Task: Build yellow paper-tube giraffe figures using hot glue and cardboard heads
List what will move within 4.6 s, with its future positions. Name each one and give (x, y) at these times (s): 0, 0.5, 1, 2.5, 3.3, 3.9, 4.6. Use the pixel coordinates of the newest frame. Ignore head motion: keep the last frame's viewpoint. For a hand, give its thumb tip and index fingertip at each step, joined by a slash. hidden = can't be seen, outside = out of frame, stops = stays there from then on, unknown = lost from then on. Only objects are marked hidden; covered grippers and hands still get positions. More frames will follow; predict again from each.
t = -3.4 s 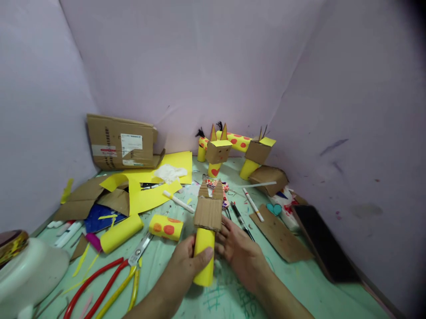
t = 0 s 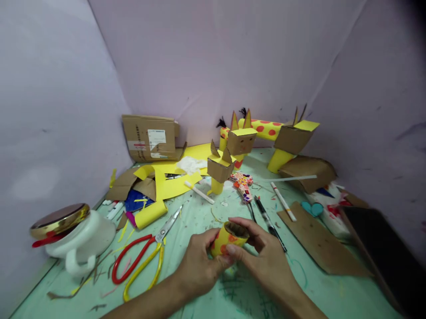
yellow tube with red spots: (228, 242) (235, 245) (236, 250) (221, 235) (211, 224) (209, 219) (202, 215)
floral-patterned hot glue gun: (242, 183) (242, 183) (242, 183) (239, 180) (284, 205) (255, 224) (259, 221)
left hand: (237, 253)/(236, 243) (240, 261)/(233, 236) (240, 262)/(232, 234) (229, 249)/(223, 224) (213, 234)/(212, 212) (210, 232)/(211, 212) (207, 228)/(200, 202)
right hand: (228, 245)/(229, 221) (292, 196)/(292, 191) (296, 197)/(290, 192) (234, 187)/(244, 187) (275, 219)/(274, 215) (257, 241)/(248, 231) (265, 238)/(260, 246)

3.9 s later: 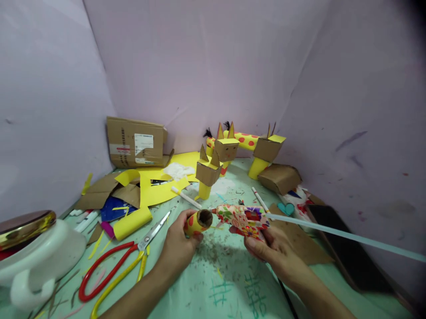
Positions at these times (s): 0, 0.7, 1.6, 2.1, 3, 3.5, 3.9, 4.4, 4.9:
yellow tube with red spots: (198, 222) (190, 219) (188, 225) (188, 225) (188, 225) (192, 224) (198, 229) stops
floral-patterned hot glue gun: (243, 219) (247, 215) (237, 248) (237, 247) (246, 220) (239, 225) (233, 237) (233, 235) (238, 230)
left hand: (199, 235)/(200, 215) (196, 231)/(189, 206) (179, 209)/(175, 222) (199, 228)/(202, 230) (176, 239)/(178, 218) (197, 234)/(199, 217) (200, 234)/(205, 222) stops
right hand: (245, 236)/(235, 230) (252, 232)/(247, 243) (253, 267)/(242, 270) (256, 264)/(244, 266) (253, 234)/(240, 242) (241, 243)/(242, 254) (237, 253)/(225, 242) (238, 251)/(232, 254) (239, 246)/(233, 247)

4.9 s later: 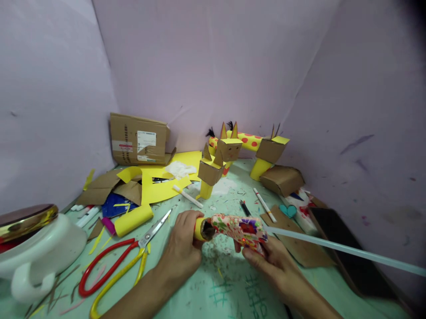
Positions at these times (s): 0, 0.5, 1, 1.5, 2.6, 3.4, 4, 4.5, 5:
yellow tube with red spots: (202, 229) (202, 228) (200, 225) (196, 221) (195, 219) (199, 223) (197, 221) (197, 221) (189, 217)
floral-patterned hot glue gun: (241, 230) (241, 228) (242, 225) (241, 226) (238, 234) (237, 237) (238, 236) (237, 235) (249, 208)
left hand: (198, 235)/(207, 221) (196, 234)/(205, 218) (196, 230)/(202, 217) (195, 227)/(199, 213) (194, 225)/(197, 211) (194, 229)/(202, 216) (194, 228)/(200, 214) (196, 226)/(200, 213) (196, 221)/(188, 207)
right hand: (241, 246)/(235, 247) (242, 241)/(236, 241) (243, 240)/(237, 237) (242, 241)/(233, 234) (239, 252)/(229, 242) (238, 255)/(227, 241) (238, 253)/(227, 241) (238, 252)/(225, 238) (249, 217)/(250, 222)

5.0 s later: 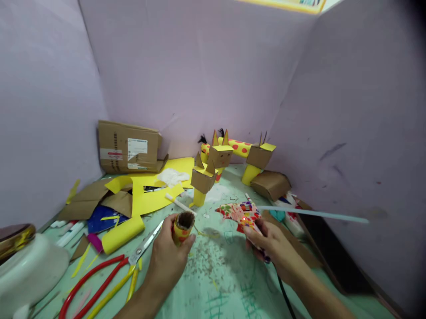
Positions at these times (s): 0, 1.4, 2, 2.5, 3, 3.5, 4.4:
cardboard giraffe head on yellow tube: (202, 185) (201, 184) (227, 200) (225, 225) (227, 220) (234, 227) (225, 236)
yellow tube with red spots: (183, 228) (184, 230) (185, 224) (182, 215) (179, 217) (165, 207) (185, 228)
floral-patterned hot glue gun: (242, 215) (218, 199) stops
left hand: (190, 232)/(182, 217) (188, 234)/(181, 220) (189, 230)/(184, 213) (190, 225)/(178, 205) (183, 225)/(181, 206) (170, 210)/(164, 199) (187, 232)/(182, 216)
right hand: (242, 225)/(243, 229) (190, 199)/(200, 185) (219, 219)/(222, 202) (241, 234)/(223, 206) (241, 216)/(228, 210) (236, 230)/(226, 212) (229, 241)/(222, 216)

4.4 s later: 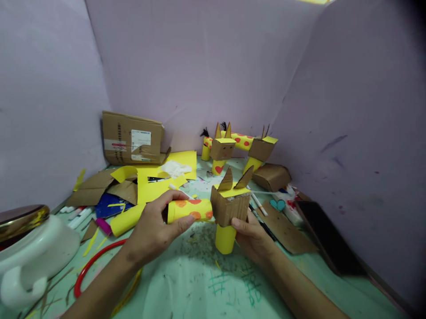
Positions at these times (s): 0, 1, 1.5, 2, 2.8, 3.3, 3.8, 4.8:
cardboard giraffe head on yellow tube: (229, 215) (233, 212) (235, 210) (236, 212) (234, 213) (233, 213) (234, 220) (235, 227)
yellow tube with red spots: (190, 211) (194, 205) (194, 204) (195, 204) (199, 211) (200, 212) (197, 221) (197, 229)
left hand: (192, 214)/(187, 201) (189, 213)/(186, 193) (187, 214)/(186, 193) (189, 212)/(184, 194) (195, 216)/(191, 200) (195, 217)/(191, 201) (199, 230)/(199, 213) (204, 232)/(202, 223)
right hand: (232, 222)/(224, 202) (237, 218)/(229, 197) (240, 215)/(232, 198) (241, 221)/(231, 195) (237, 225)/(227, 194) (237, 225)/(227, 199) (227, 237)/(221, 212) (223, 247)/(219, 220)

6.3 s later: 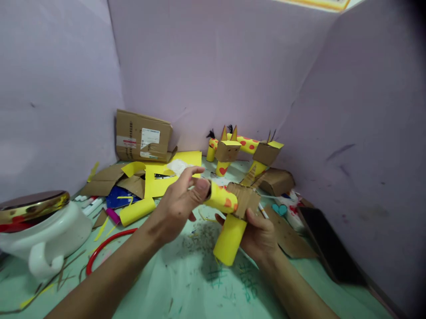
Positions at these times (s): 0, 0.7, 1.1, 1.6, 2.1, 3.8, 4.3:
cardboard giraffe head on yellow tube: (240, 213) (236, 221) (245, 208) (241, 215) (240, 216) (241, 217) (244, 211)
yellow tube with red spots: (220, 198) (225, 190) (222, 193) (209, 209) (210, 213) (210, 214) (222, 197)
left hand: (204, 178)/(204, 171) (238, 202)/(226, 184) (225, 195)/(215, 166) (216, 214)/(215, 203) (217, 219)/(218, 210) (218, 210)/(213, 209) (211, 178)/(200, 165)
right hand: (246, 207)/(235, 196) (241, 202)/(221, 202) (248, 212)/(239, 191) (229, 230)/(227, 212) (231, 233)/(228, 213) (227, 236)/(227, 219) (251, 208)/(241, 193)

